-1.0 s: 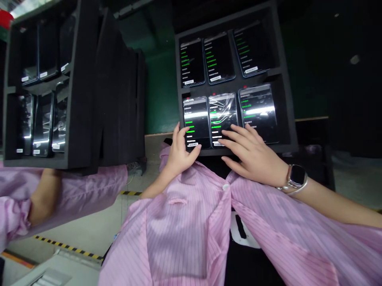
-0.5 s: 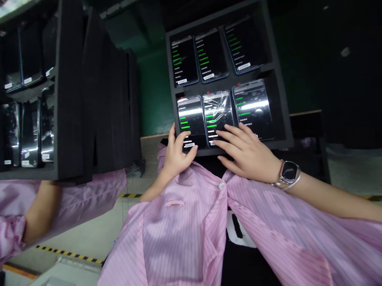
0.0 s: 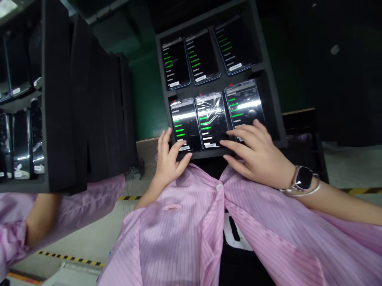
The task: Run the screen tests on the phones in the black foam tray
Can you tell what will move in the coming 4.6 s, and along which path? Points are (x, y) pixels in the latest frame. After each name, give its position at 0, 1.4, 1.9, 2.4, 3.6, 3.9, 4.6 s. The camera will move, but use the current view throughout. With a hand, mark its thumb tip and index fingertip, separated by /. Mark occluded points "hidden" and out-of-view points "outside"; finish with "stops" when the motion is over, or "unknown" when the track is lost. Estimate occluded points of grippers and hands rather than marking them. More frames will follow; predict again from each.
left hand: (189, 155)/(185, 143) (189, 139)/(178, 122) (186, 135)/(171, 113) (184, 63)/(163, 49) (178, 67)/(168, 58) (177, 64)/(166, 52) (178, 62)/(167, 54)
right hand: (224, 156)/(219, 145) (203, 148)/(201, 125) (227, 137)/(231, 109) (228, 46)/(222, 33) (243, 110)/(234, 119) (246, 120)/(250, 88) (239, 123)/(242, 95)

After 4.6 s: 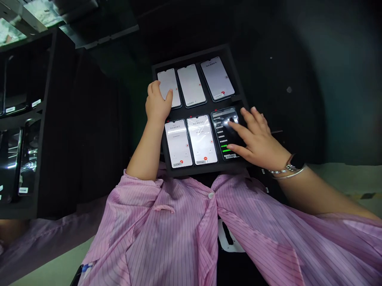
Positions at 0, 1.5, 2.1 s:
left hand: (173, 89)/(163, 81) (172, 94)/(162, 81) (195, 173)/(187, 153)
right hand: (227, 143)/(227, 120) (244, 87)/(233, 81) (242, 159)/(228, 153)

